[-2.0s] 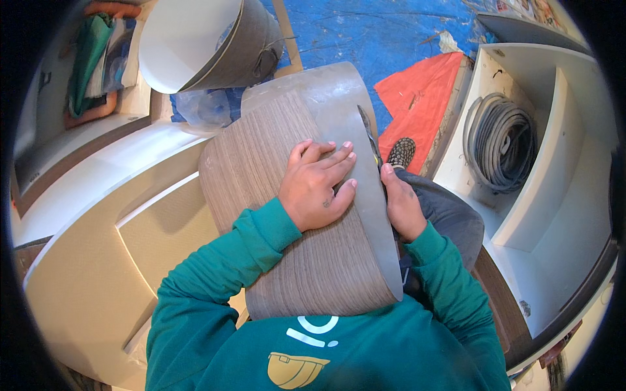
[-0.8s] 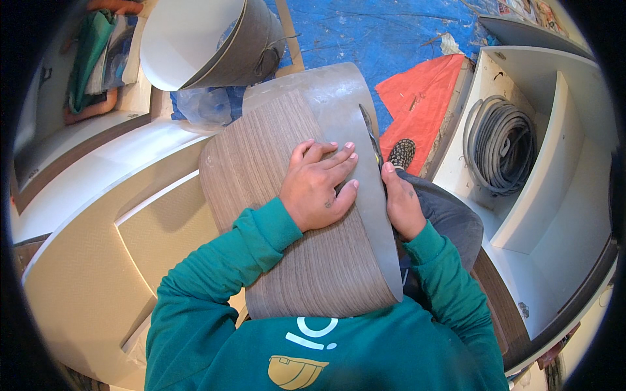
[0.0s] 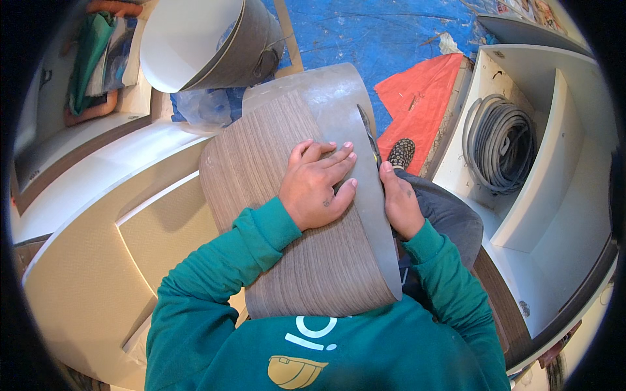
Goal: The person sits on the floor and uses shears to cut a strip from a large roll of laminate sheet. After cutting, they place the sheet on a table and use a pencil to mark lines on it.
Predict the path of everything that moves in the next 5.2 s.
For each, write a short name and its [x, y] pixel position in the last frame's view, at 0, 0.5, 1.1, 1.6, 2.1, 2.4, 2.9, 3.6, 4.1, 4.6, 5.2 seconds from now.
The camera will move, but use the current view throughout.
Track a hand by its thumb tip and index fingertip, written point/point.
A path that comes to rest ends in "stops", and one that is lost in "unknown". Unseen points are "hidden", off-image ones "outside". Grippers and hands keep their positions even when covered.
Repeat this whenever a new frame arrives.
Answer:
yellow-handled shears: [377, 156] [376, 159] [377, 161] [375, 157] [375, 159] [376, 158] [375, 158] [376, 158] [375, 158] [399, 184] [404, 159]
right hand: [387, 162]/[366, 180] [388, 165]/[366, 180] [389, 172]/[367, 184] [385, 164]/[366, 178] [385, 167]/[364, 179] [384, 166]/[365, 180] [385, 167]/[364, 179] [384, 167]/[364, 180] [383, 167]/[363, 181] [412, 191]/[392, 206] [402, 178]/[392, 187]

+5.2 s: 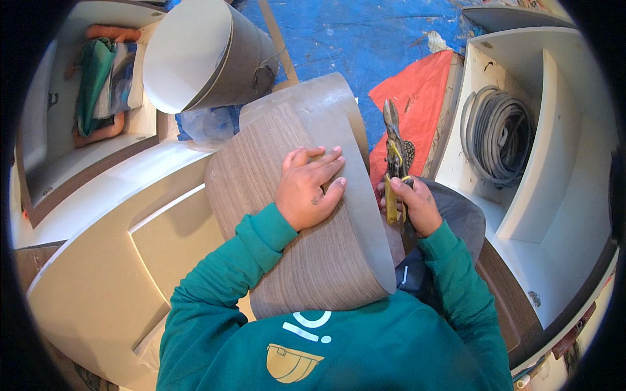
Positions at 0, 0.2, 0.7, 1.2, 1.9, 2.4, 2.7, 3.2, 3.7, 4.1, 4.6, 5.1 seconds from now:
wood-grain laminate sheet: [308, 164] [309, 164] [319, 219] [285, 333] [235, 350] [252, 311] [258, 310] [235, 387] [241, 373] [227, 340] outside [212, 376]
yellow-handled shears: [395, 158] [389, 139] [391, 119] [409, 164] [395, 365] [426, 366] [433, 363] outside outside outside outside [351, 373]
left hand: [338, 183]/[340, 161] [338, 181]/[340, 160] [331, 186]/[334, 177] [163, 389]/[137, 385] [235, 358]/[220, 352] [243, 296]/[227, 282] [264, 304]/[265, 287] [218, 334]/[229, 320] outside/[364, 388] outside outside [250, 383]/[238, 369]
right hand: [394, 177]/[387, 187] [388, 156]/[376, 162] [394, 139]/[370, 142] [401, 191]/[366, 178] [375, 379]/[346, 319] [447, 389]/[408, 348] [429, 384]/[403, 339] outside outside outside outside/[352, 373] outside/[350, 363]

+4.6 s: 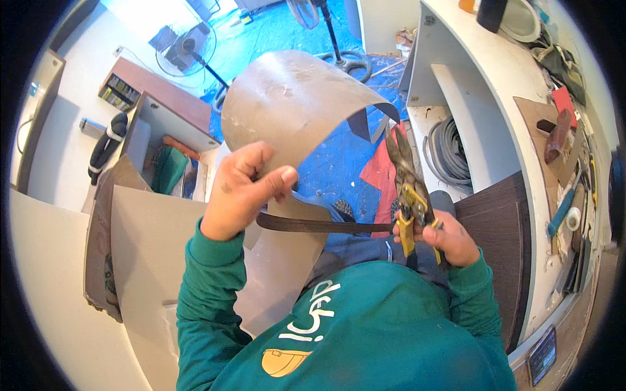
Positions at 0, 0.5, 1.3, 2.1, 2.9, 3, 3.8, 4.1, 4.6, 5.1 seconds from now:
wood-grain laminate sheet: [289, 122] [298, 153] [280, 166] [278, 166] [285, 171] [286, 171] [287, 166] stops
yellow-handled shears: [411, 195] [405, 235] [390, 188] [395, 203] [394, 230] [394, 230] [387, 228] [387, 228] [387, 228] [384, 232]
left hand: [293, 173]/[279, 174] [315, 229]/[305, 225] [309, 224]/[309, 225] [310, 224]/[316, 219] [319, 228]/[319, 229] [319, 228]/[320, 228] [319, 227]/[324, 220] [318, 224]/[318, 226] [316, 226]/[319, 224] [310, 225]/[316, 228]
right hand: [430, 231]/[400, 219] [417, 265]/[407, 255] [405, 240]/[388, 211] [389, 255]/[418, 230] [401, 259]/[421, 262] [401, 259]/[422, 263] [393, 247]/[418, 267] [393, 246]/[415, 267] [394, 252]/[418, 268] [392, 259]/[409, 270]

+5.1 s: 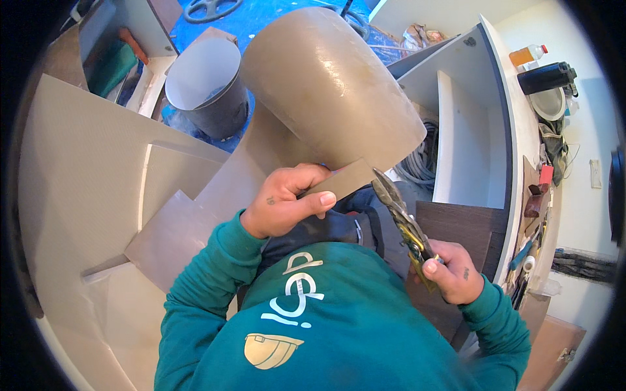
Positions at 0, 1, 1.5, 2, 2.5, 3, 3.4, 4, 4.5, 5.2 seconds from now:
wood-grain laminate sheet: [318, 106] [320, 107] [318, 108] [310, 104] [307, 105] [308, 106] [308, 104] [304, 106] stops
yellow-handled shears: [409, 230] [405, 230] [404, 231] [405, 224] [405, 223] [406, 224] [406, 222] [407, 222] [406, 214] [408, 216]
left hand: [332, 199]/[329, 202] [333, 199]/[337, 196] [330, 201]/[326, 206] [330, 201]/[318, 213] [328, 201]/[321, 211] [329, 200]/[322, 211] [328, 204]/[322, 214] [329, 202]/[318, 212] [329, 199]/[317, 210] [330, 199]/[313, 211]
right hand: [424, 264]/[420, 271] [420, 266]/[417, 268] [421, 265]/[416, 271] [419, 263]/[415, 258] [418, 263]/[415, 257] [418, 266]/[416, 259] [419, 265]/[418, 257] stops

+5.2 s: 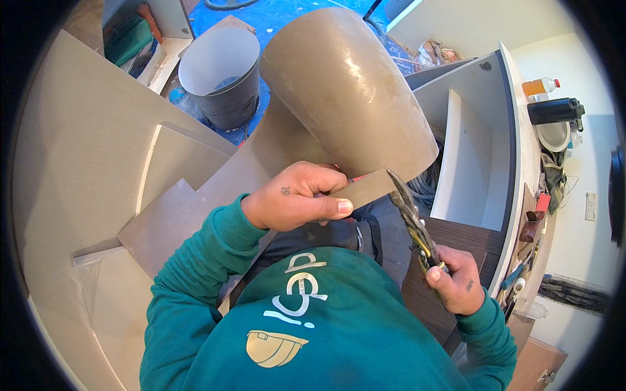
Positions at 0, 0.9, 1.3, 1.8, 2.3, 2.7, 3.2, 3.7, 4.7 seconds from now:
wood-grain laminate sheet: [333, 108] [334, 103] [333, 106] [333, 102] [332, 105] [336, 101] [335, 99] [367, 88] [362, 81]
yellow-handled shears: [417, 229] [419, 223] [417, 223] [416, 219] [414, 218] [415, 217] [443, 234] [537, 188] [525, 156]
left hand: [350, 206]/[329, 215] [354, 202]/[324, 211] [354, 203]/[326, 212] [353, 200]/[330, 210] [351, 198]/[334, 209] [351, 193]/[339, 203] [348, 186]/[342, 194] [347, 184]/[355, 175] [371, 181]/[367, 177]
right hand: [426, 273]/[425, 266] [428, 269]/[426, 263] [426, 270]/[425, 262] [426, 265]/[425, 260] [421, 264]/[424, 258] [421, 265]/[423, 253] [450, 279]/[451, 249] [528, 201]/[540, 205] [517, 161]/[527, 176]

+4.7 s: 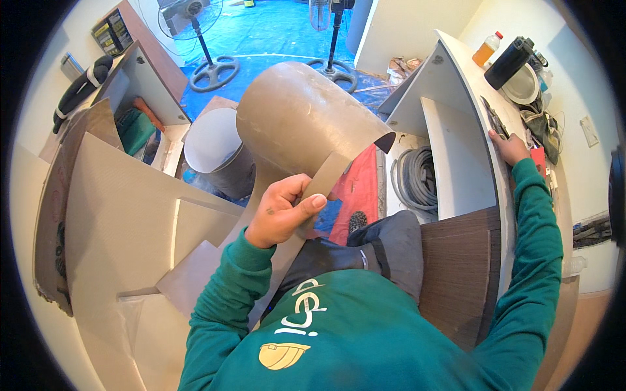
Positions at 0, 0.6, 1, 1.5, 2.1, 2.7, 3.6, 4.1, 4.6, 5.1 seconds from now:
wood-grain laminate sheet: [293, 132] [297, 132] [297, 121] [291, 119] [333, 142] [378, 133] [374, 126] [367, 135] [364, 139] [361, 150]
left hand: [322, 199]/[326, 198] [332, 183]/[329, 190] [336, 152]/[333, 162] [343, 142]/[326, 150] [288, 43]/[299, 51] [302, 66]/[297, 54] [279, 100]/[279, 74] [260, 100]/[267, 72] [252, 104]/[261, 83] [246, 106]/[260, 81]
right hand: [490, 132]/[510, 141] [490, 131]/[516, 135] [387, 123]/[377, 149] [361, 106]/[351, 107] [434, 132]/[422, 124] [454, 153]/[452, 143] [455, 156]/[440, 151] [458, 147]/[441, 146] [463, 150]/[433, 160] [457, 184]/[425, 160]

